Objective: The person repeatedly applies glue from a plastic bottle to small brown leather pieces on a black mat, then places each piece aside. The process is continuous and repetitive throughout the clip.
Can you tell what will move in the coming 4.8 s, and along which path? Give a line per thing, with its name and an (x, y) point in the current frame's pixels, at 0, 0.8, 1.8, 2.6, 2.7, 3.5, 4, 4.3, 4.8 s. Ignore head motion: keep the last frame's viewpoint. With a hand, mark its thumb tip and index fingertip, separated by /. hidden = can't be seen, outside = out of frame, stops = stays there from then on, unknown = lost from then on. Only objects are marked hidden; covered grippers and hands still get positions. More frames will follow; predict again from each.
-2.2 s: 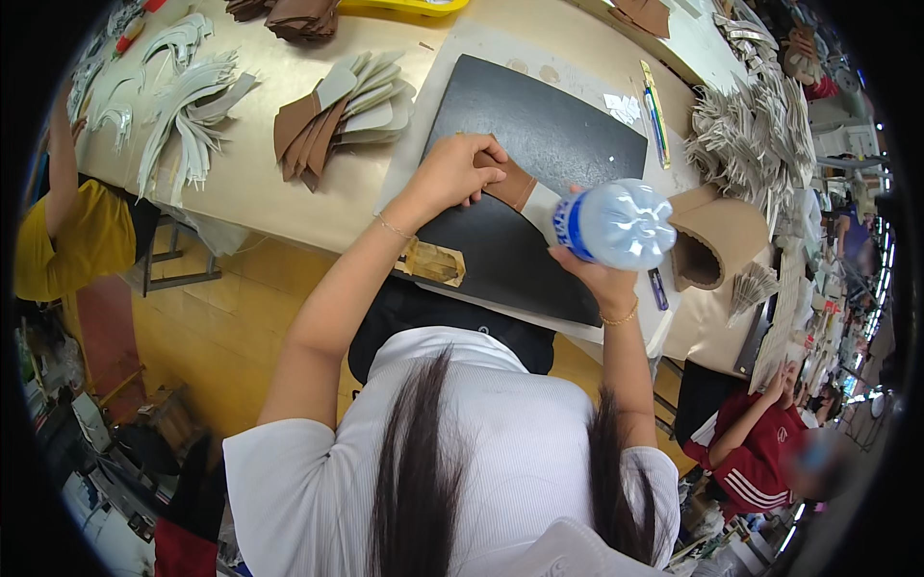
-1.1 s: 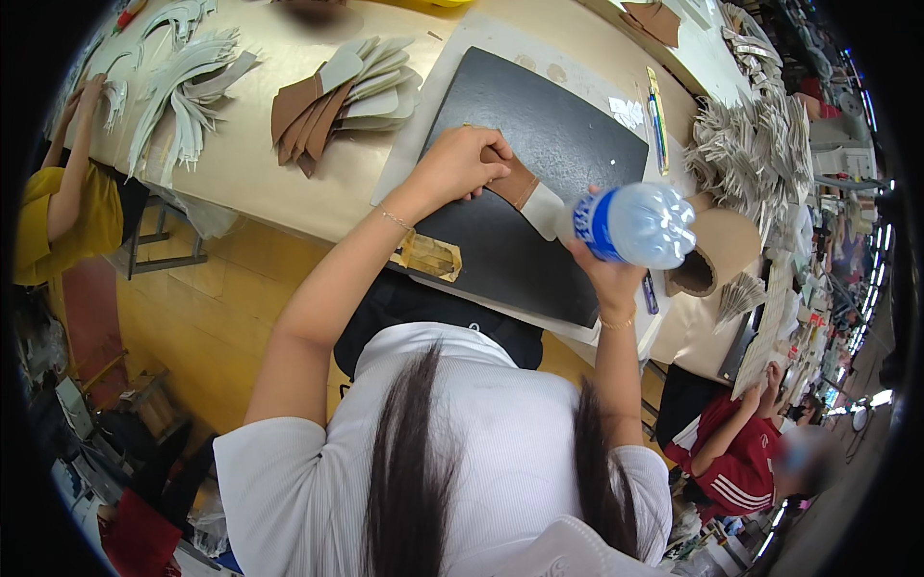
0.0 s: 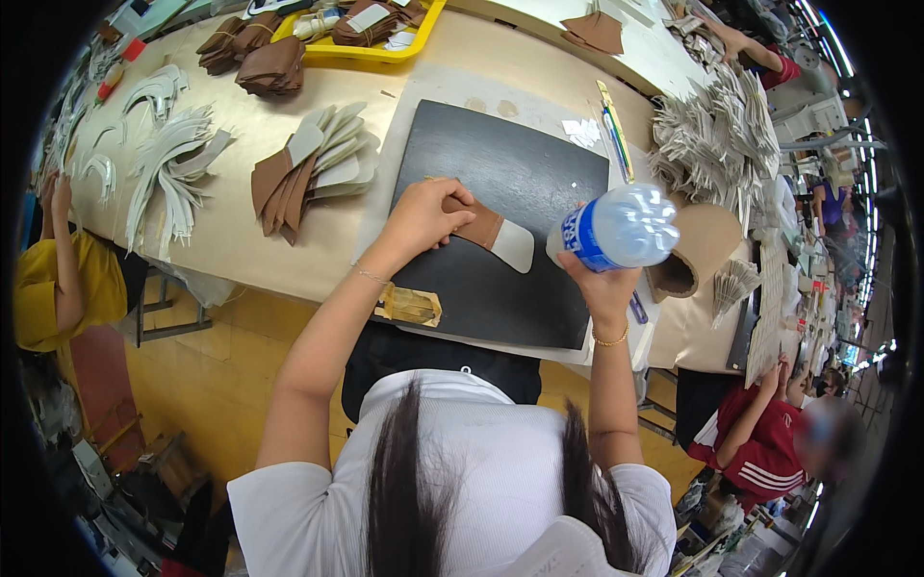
plastic glue bottle with blue label: (614, 231) (679, 294) (660, 273) (690, 296) (694, 300) (593, 258) (606, 246) (561, 198) (580, 202)
brown leather piece with grey tip: (488, 231) (593, 142) (491, 96) stops
brown leather piece with grey tip: (283, 162) (283, 162) (288, 160) (509, 275) (516, 278) (496, 235) (499, 236) (489, 239) (497, 236)
left hand: (471, 217)/(466, 209) (571, 139)/(592, 133) (286, 177)/(274, 159) (486, 260)/(488, 241) (498, 260)/(499, 244) (489, 219)/(484, 212) stops
right hand: (557, 250)/(588, 216) (638, 304)/(688, 261) (628, 293)/(665, 234) (657, 309)/(693, 265) (665, 313)/(701, 269) (534, 285)/(565, 232) (546, 265)/(577, 224) (515, 241)/(548, 191) (531, 229)/(558, 203)

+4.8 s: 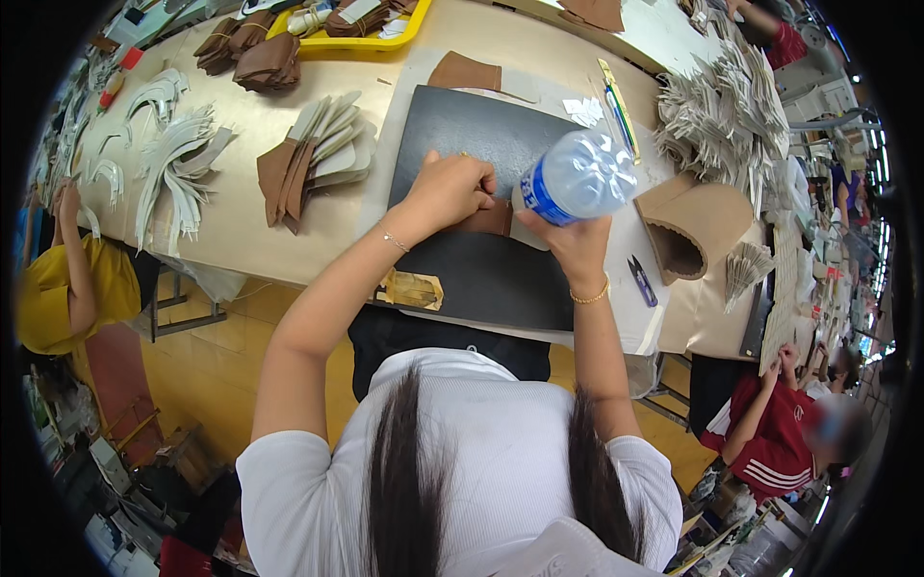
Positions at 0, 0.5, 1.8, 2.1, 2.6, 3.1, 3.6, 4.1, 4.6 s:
plastic glue bottle with blue label: (575, 179) (693, 243) (664, 232) (675, 241) (700, 261) (568, 245) (591, 230) (613, 224) (614, 211)
brown leather piece with grey tip: (495, 218) (538, 86) (480, 52) stops
brown leather piece with grey tip: (282, 151) (282, 151) (288, 165) (277, 152) (508, 241) (493, 232) stops
left hand: (486, 201)/(482, 192) (529, 71)/(530, 66) (286, 173)/(273, 168) (261, 161)/(253, 156) (499, 224)/(498, 209) (497, 223)/(494, 205) stops
right hand: (525, 209)/(553, 182) (651, 243)/(697, 213) (626, 250)/(670, 196) (638, 261)/(679, 207) (667, 275)/(707, 222) (525, 277)/(554, 220) (537, 258)/(573, 203) (552, 241)/(582, 211) (560, 234)/(594, 202)

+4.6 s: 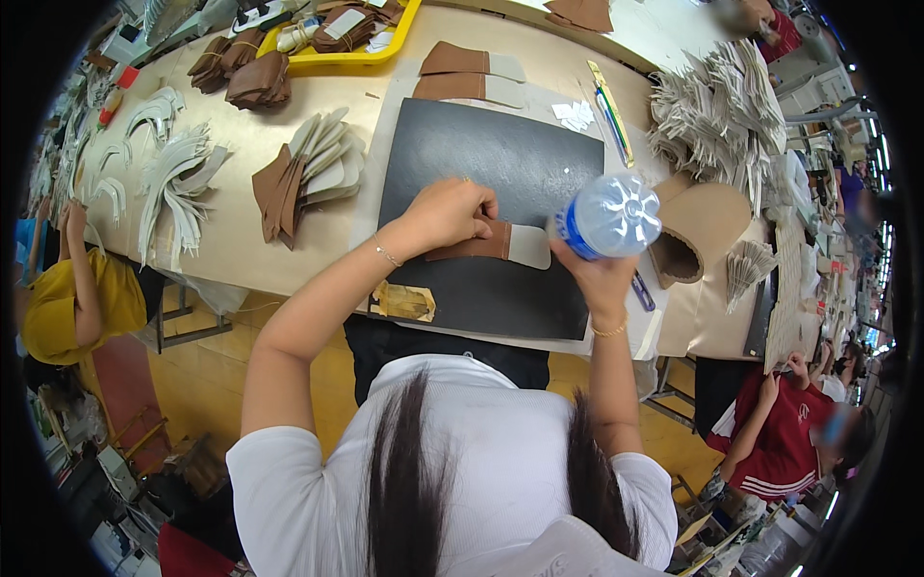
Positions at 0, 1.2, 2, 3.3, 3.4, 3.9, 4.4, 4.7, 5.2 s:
plastic glue bottle with blue label: (606, 219) (666, 248) (654, 261) (608, 272) (585, 241) (561, 200) (569, 203) (623, 226) (674, 258)
brown leather piece with grey tip: (491, 242) (469, 70) stops
brown leather piece with grey tip: (276, 170) (278, 174) (256, 150) (481, 240) (482, 239) (481, 234) (484, 233) (490, 228) (502, 27)
left hand: (486, 233)/(485, 214) (275, 167)/(264, 156) (242, 159)/(241, 141) (468, 233)/(464, 218) (470, 237)/(465, 222) (474, 228)/(466, 218) (474, 228)/(467, 217) (472, 211)/(485, 192) (485, 21)/(489, 12)
right hand: (552, 244)/(587, 211) (636, 259)/(674, 211) (599, 280)/(647, 232) (540, 293)/(581, 237) (513, 267)/(546, 224) (502, 239)/(534, 202) (506, 236)/(536, 205) (561, 245)/(596, 216) (626, 261)/(680, 229)

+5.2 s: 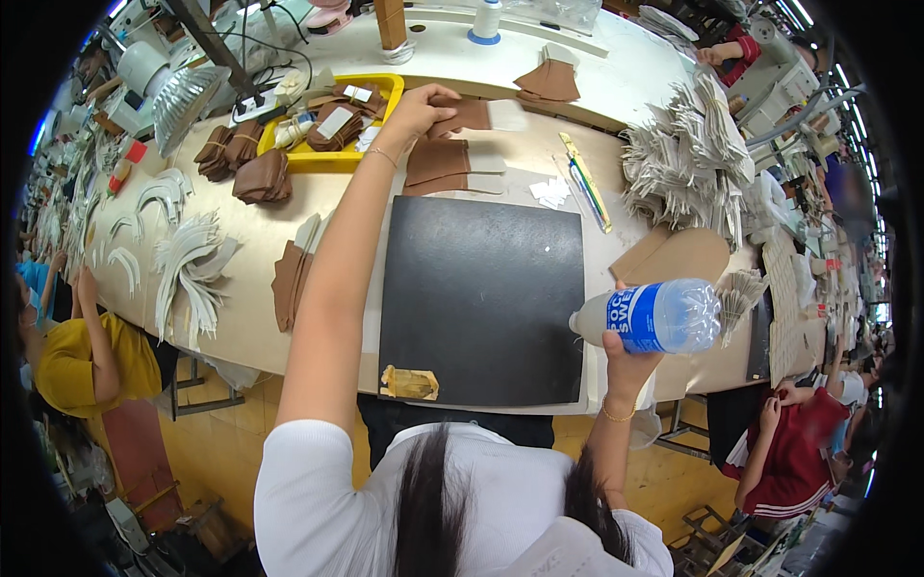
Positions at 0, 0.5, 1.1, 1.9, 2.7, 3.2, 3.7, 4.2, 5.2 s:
plastic glue bottle with blue label: (648, 317) (636, 315) (627, 338) (618, 336) (610, 328) (601, 321) (618, 315) (657, 335) (557, 323)
brown leather piece with grey tip: (475, 115) (463, 124) (450, 135) stops
brown leather piece with grey tip: (292, 263) (292, 263) (292, 263) (292, 263) (297, 263) (301, 263) (296, 244) (476, 326) (474, 319)
left hand: (460, 110)/(463, 100) (507, 70)/(539, 78) outside outside (197, 550)/(251, 500) (301, 279)/(283, 271) (298, 249)/(295, 228) (457, 315)/(459, 295) (467, 316)/(465, 271)
right hand: (602, 329)/(654, 287) (589, 329)/(638, 283) (575, 361)/(626, 299) (564, 363)/(619, 291) (560, 357)/(608, 284) (552, 355)/(599, 278) (576, 345)/(622, 278) (617, 348)/(666, 293) (505, 349)/(532, 301)

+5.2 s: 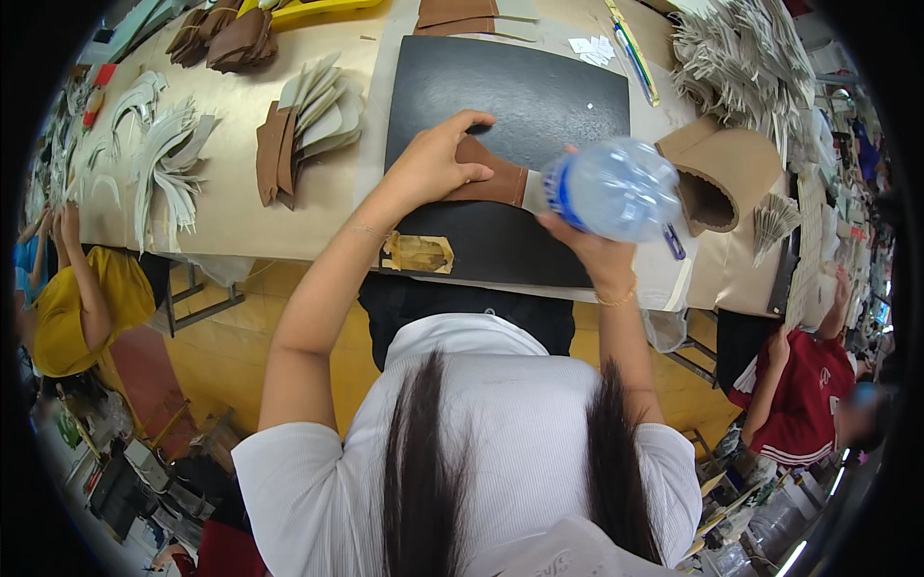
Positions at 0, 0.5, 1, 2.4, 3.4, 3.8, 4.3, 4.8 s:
plastic glue bottle with blue label: (603, 190) (633, 178) (719, 204) (690, 194) (701, 213) (591, 195) (608, 178) (637, 169)
brown leather piece with grey tip: (498, 179) (504, 182) (537, 65) outside stops
brown leather piece with grey tip: (273, 133) (273, 133) (273, 133) (281, 136) (502, 182) (493, 179) (498, 179) (504, 180)
left hand: (490, 174)/(489, 122) (488, 171)/(486, 139) (511, 35)/(518, 32) (281, 152)/(264, 150) (485, 169)/(476, 149) (482, 174)/(473, 149) (484, 175)/(477, 154) (486, 173)/(479, 155)
right hand: (537, 216)/(575, 159) (567, 197)/(601, 165) (671, 199)/(726, 169) (642, 212)/(695, 150) (646, 229)/(696, 164) (531, 226)/(565, 162) (541, 207)/(581, 151) (570, 184)/(604, 157)

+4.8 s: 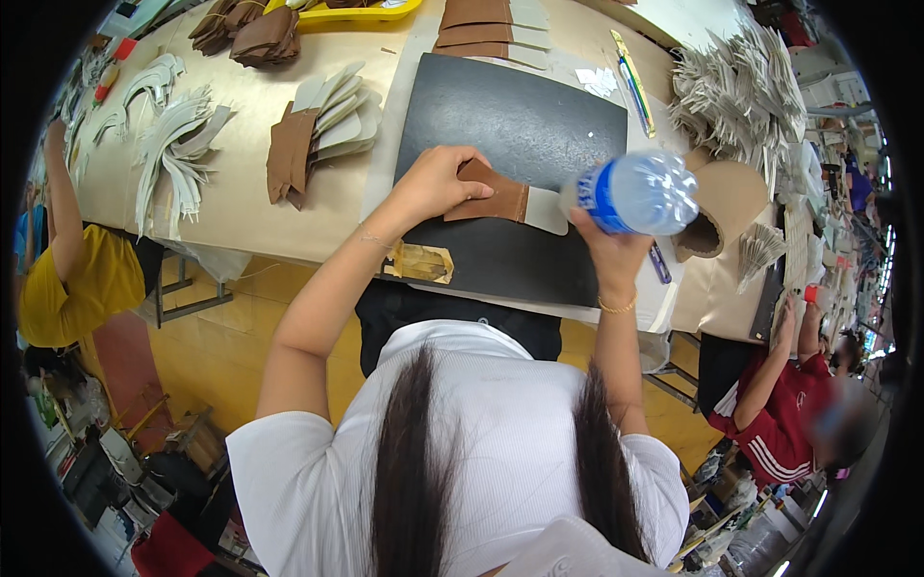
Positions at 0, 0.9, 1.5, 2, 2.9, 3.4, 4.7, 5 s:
plastic glue bottle with blue label: (631, 195) (700, 226) (678, 218) (684, 231) (609, 196) (632, 193) (721, 218) (714, 229)
brown leather piece with grey tip: (505, 199) (483, 38) stops
brown leather piece with grey tip: (292, 130) (292, 130) (292, 138) (278, 135) (501, 186) (500, 185) (538, 136) outside
left hand: (489, 191)/(483, 174) (456, 29)/(432, 8) (302, 152)/(277, 147) (292, 149)/(273, 144) (484, 180)/(471, 174) (483, 180)/(470, 174) (512, 120)/(522, 121) outside
right hand: (568, 206)/(601, 183) (654, 230)/(705, 189) (631, 229)/(687, 174) (637, 243)/(685, 187) (537, 223)/(588, 167) (557, 199)/(593, 171) (677, 199)/(720, 184) (673, 221)/(722, 201)

